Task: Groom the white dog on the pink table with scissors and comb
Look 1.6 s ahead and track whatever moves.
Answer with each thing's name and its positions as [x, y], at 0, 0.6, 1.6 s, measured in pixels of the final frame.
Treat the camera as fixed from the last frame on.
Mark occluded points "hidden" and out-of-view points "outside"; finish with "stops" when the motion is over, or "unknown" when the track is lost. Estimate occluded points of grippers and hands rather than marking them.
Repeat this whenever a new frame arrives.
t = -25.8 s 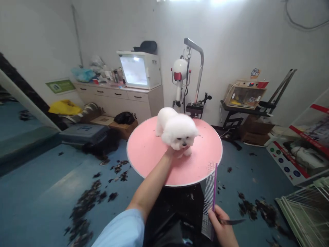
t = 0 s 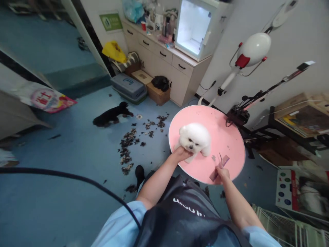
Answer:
curved grooming scissors: hidden [195, 174] [185, 189]

